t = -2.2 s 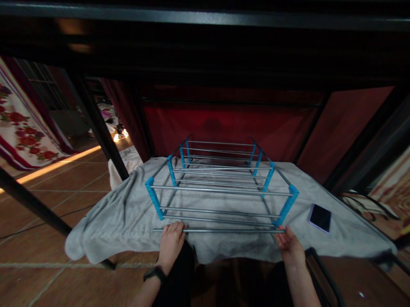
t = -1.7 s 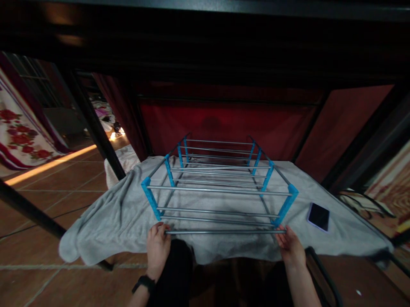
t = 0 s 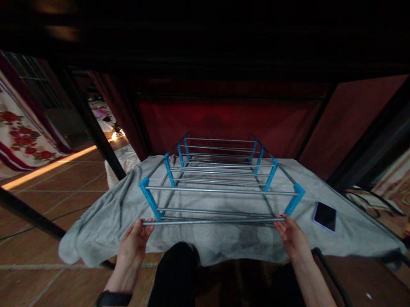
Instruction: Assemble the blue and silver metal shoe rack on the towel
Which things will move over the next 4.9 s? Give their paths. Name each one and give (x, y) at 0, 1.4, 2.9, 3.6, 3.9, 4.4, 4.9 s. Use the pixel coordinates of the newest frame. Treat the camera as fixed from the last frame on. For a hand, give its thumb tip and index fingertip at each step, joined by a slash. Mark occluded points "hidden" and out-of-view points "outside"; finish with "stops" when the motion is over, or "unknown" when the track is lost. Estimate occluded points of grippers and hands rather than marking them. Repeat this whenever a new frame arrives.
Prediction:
silver metal rod: (215, 222) (201, 218) (214, 223) (221, 210) (222, 210) (222, 208) (221, 204)
left hand: (142, 221)/(143, 221) (207, 232)/(212, 227) (203, 232)/(205, 225) (215, 216)/(215, 211) (215, 214)/(215, 210) (215, 213)/(216, 208) (214, 209)/(216, 203)
right hand: (284, 217)/(284, 216) (277, 229)/(279, 228) (278, 213)/(278, 214) (286, 204)/(283, 205) (285, 204)/(284, 208) (285, 205)/(283, 207) (294, 211)/(298, 203)

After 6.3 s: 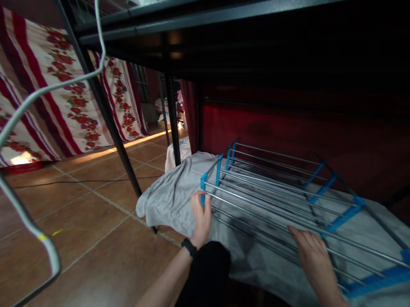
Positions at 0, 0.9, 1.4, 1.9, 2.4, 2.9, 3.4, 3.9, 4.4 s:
silver metal rod: (268, 221) (264, 218) (257, 216) (256, 219) (255, 218) (256, 219) stops
blue and silver shoe rack: (272, 196) (269, 195) (264, 195) (265, 197) stops
left hand: (208, 199)/(207, 193) (206, 192)/(207, 188) (205, 191)/(208, 187) (204, 190)/(208, 187) (204, 189)/(208, 186) (205, 188)/(209, 187) (206, 189)/(210, 188) (198, 182)/(205, 186) (201, 189)/(209, 197)
right hand: (299, 244)/(289, 229) (289, 240)/(282, 225) (210, 197)/(207, 193) (208, 195)/(206, 192) (206, 193)/(205, 192) (206, 195)/(206, 193) (205, 197)/(206, 195) (232, 227)/(224, 216) (222, 210)/(217, 205)

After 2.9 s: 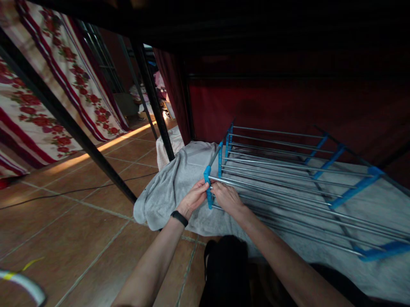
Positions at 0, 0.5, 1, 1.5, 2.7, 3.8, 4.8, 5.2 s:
left hand: (210, 184)/(214, 181) (211, 185)/(215, 182) (200, 177)/(209, 180) (204, 183)/(214, 191) (208, 185)/(214, 190) (214, 187)/(218, 192) (207, 182)/(215, 188) (204, 177)/(213, 184)
right hand: (212, 191)/(211, 188) (211, 194)/(212, 190) (246, 220)/(236, 210) (231, 202)/(224, 198) (213, 200)/(215, 197) (222, 197)/(218, 194) (219, 193)/(222, 198) (219, 191)/(215, 190)

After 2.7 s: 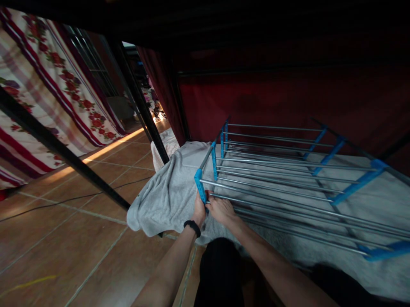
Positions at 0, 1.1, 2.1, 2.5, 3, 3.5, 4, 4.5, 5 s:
silver metal rod: (268, 210) (267, 211) (270, 211) (269, 211) (269, 211) (270, 211) (286, 207) (282, 203) (282, 203)
blue and silver shoe rack: (271, 181) (271, 180) (271, 182) (272, 182) (272, 182) (271, 181) (275, 178) (284, 177) (298, 176)
left hand: (201, 189)/(209, 193) (208, 190)/(213, 195) (199, 186)/(209, 192) (195, 181)/(205, 188) (197, 182)/(204, 187) (200, 182)/(205, 187) (202, 183)/(204, 189) unknown
right hand: (207, 205)/(209, 201) (215, 201)/(212, 197) (213, 197)/(216, 202) (211, 195)/(208, 194) (204, 196)/(205, 189) (207, 196)/(207, 195) (207, 197)/(206, 189) (243, 210)/(240, 207) (350, 244)/(336, 229)

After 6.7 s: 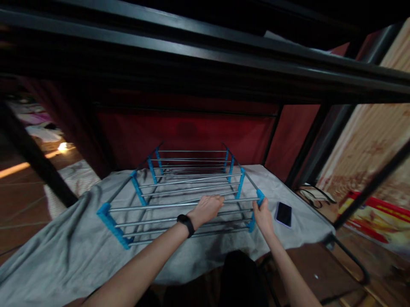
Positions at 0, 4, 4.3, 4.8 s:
left hand: (224, 206)/(224, 207) (120, 216)/(121, 211) (123, 212)/(124, 209) unknown

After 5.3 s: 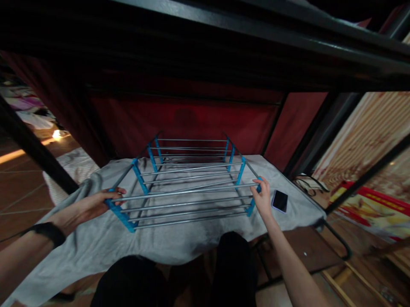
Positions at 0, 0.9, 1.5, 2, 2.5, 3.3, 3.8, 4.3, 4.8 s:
left hand: (123, 196)/(124, 192) (123, 197)/(125, 192) (131, 190)/(126, 192) (117, 171)/(123, 180) (139, 161)/(141, 165) (139, 163)/(140, 167) (141, 165)/(140, 166) (142, 165)/(141, 167) (139, 161)/(141, 166)

